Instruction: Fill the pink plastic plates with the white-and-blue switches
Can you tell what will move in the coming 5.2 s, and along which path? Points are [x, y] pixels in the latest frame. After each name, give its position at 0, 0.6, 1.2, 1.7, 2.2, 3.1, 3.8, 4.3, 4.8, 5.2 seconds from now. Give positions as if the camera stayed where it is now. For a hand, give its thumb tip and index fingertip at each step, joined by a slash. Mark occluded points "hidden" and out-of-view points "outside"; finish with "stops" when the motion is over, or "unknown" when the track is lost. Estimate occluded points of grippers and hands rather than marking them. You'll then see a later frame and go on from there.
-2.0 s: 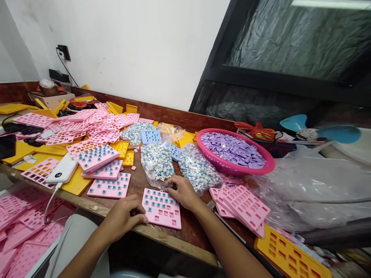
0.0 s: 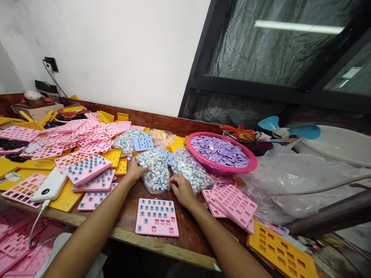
clear bag of white-and-blue switches: [154, 170] [160, 171] [161, 173] [163, 170] [164, 169] [160, 172] stops
right hand: [174, 185]/[169, 185] [168, 184]/[171, 167] [174, 173]/[173, 169] [169, 175]/[170, 168] [165, 182]/[164, 178] [295, 218]/[288, 216] [178, 204]/[172, 203] [170, 199]/[167, 198] [169, 201]/[163, 201] [171, 200]/[170, 199]

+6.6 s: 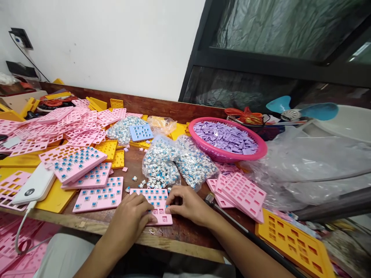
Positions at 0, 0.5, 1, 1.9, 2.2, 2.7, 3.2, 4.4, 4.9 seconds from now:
left hand: [153, 213]/[154, 212] [151, 209]/[156, 212] [147, 208]/[153, 213] [140, 214]/[142, 212] [148, 217]/[148, 218] [152, 214]/[149, 217] [151, 202]/[150, 201] [164, 222]/[170, 218] [161, 211]/[164, 213]
right hand: [164, 210]/[166, 205] [167, 201]/[168, 202] [169, 194]/[170, 192] [156, 211]/[153, 212] [155, 214]/[156, 214] [156, 210]/[158, 213] [166, 187]/[156, 186] [176, 230]/[176, 221] [167, 236]/[170, 222]

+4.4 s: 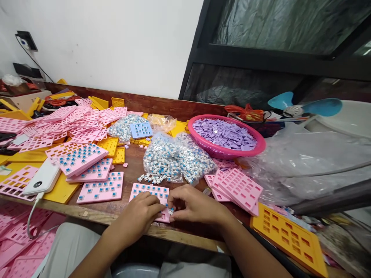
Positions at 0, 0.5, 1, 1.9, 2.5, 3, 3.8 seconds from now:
pink plastic plate with switches: [150, 201] [150, 198] [147, 198] [148, 197] [151, 193] [155, 178] [74, 152]
left hand: [161, 213]/[167, 210] [159, 202]/[161, 204] [159, 205]/[160, 210] [158, 214]/[160, 208] [156, 211]/[151, 178] [153, 188]/[148, 175] [48, 152]/[32, 145]
right hand: [172, 219]/[172, 211] [163, 224]/[166, 212] [161, 216]/[161, 216] [162, 225]/[162, 223] [163, 191]/[163, 179] [167, 185]/[163, 183] [168, 182]/[161, 179]

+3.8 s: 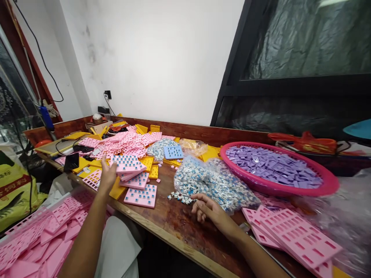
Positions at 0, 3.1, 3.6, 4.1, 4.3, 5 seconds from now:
pink plastic plate with switches: [127, 164] [170, 179] [198, 188] [180, 192] [159, 189] [148, 191]
stack of pink plates with switches: [132, 176] [159, 187] [179, 192] [164, 196] [149, 199] [145, 205]
pink plastic plate with switches: [141, 195] [146, 199] [150, 201] [144, 201] [141, 208] [145, 212]
left hand: [116, 162]/[108, 156] [139, 214]/[141, 178] [152, 220]/[156, 193] [138, 204]/[140, 179] [131, 184]/[137, 179] [136, 185]/[139, 183]
right hand: [196, 200]/[191, 198] [173, 184]/[172, 181] [203, 198]/[202, 189] [185, 200]/[186, 193] [163, 195]/[165, 192] [152, 192]/[153, 191]

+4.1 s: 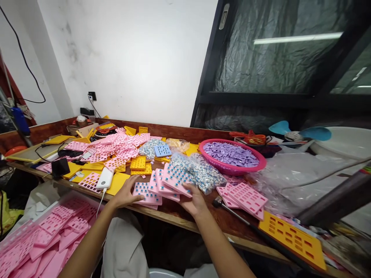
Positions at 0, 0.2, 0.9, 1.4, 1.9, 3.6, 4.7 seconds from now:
pink plastic plate with switches: [177, 180] [160, 181] [151, 184] [157, 186] [249, 265] outside outside
stack of pink plates with switches: [165, 185] [152, 191] [150, 195] [154, 200] [238, 271] outside outside
pink plastic plate with switches: [147, 194] [145, 200] [146, 203] hidden hidden hidden hidden
left hand: [145, 195]/[141, 176] [136, 180]/[138, 176] [141, 180]/[141, 179] [146, 188]/[141, 177] [228, 258]/[213, 223] outside outside
right hand: [182, 185]/[182, 181] [165, 185]/[166, 183] [155, 185]/[155, 183] [161, 189]/[160, 186] outside/[254, 249] outside outside

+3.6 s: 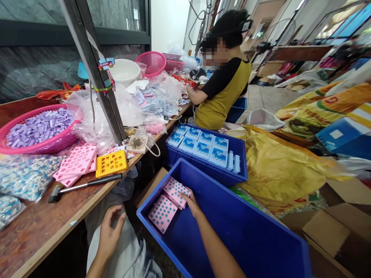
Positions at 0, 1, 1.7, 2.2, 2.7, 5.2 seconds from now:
pink plastic plate with switches: [177, 192] [174, 200] [182, 202] [186, 211] [188, 207] [178, 192]
stack of pink plates with switches: [176, 197] [171, 201] [179, 209] [179, 208] [187, 212] [176, 196]
left hand: [124, 214]/[122, 207] [133, 218]/[131, 207] [129, 217]/[128, 207] [127, 213]/[128, 205] [128, 210]/[129, 201] [142, 215]/[143, 202]
right hand: [181, 194]/[183, 188] [174, 188]/[173, 183] [183, 198]/[181, 199] [188, 209]/[185, 200] [192, 205]/[188, 197] [180, 191]/[180, 188]

